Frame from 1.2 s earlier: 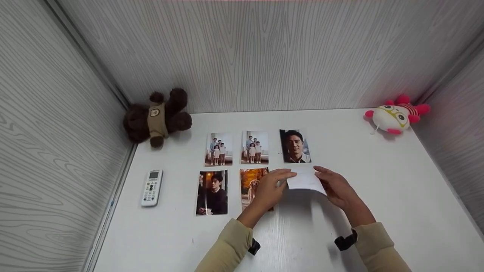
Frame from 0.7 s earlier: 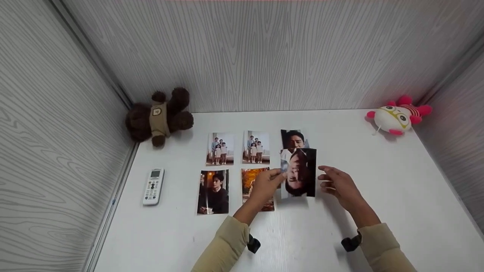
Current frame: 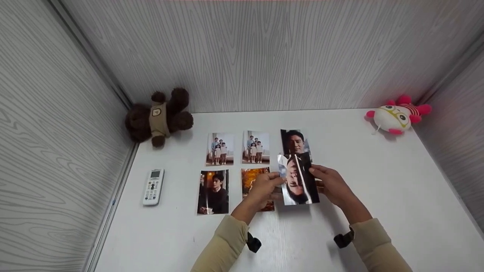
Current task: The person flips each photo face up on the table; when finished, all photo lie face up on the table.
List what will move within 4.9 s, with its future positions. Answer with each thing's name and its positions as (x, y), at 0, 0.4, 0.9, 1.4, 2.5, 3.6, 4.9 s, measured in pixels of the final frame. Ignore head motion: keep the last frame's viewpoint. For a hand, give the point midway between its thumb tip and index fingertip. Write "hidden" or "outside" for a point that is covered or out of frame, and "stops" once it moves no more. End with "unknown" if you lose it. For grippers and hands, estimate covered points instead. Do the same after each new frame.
portrait photo of a man: (299, 179) (300, 177) (297, 172) (298, 178) (299, 182) (296, 174) (304, 191)
right hand: (305, 164) (307, 164) (309, 162) (313, 158) (310, 168) (309, 170) (312, 175)

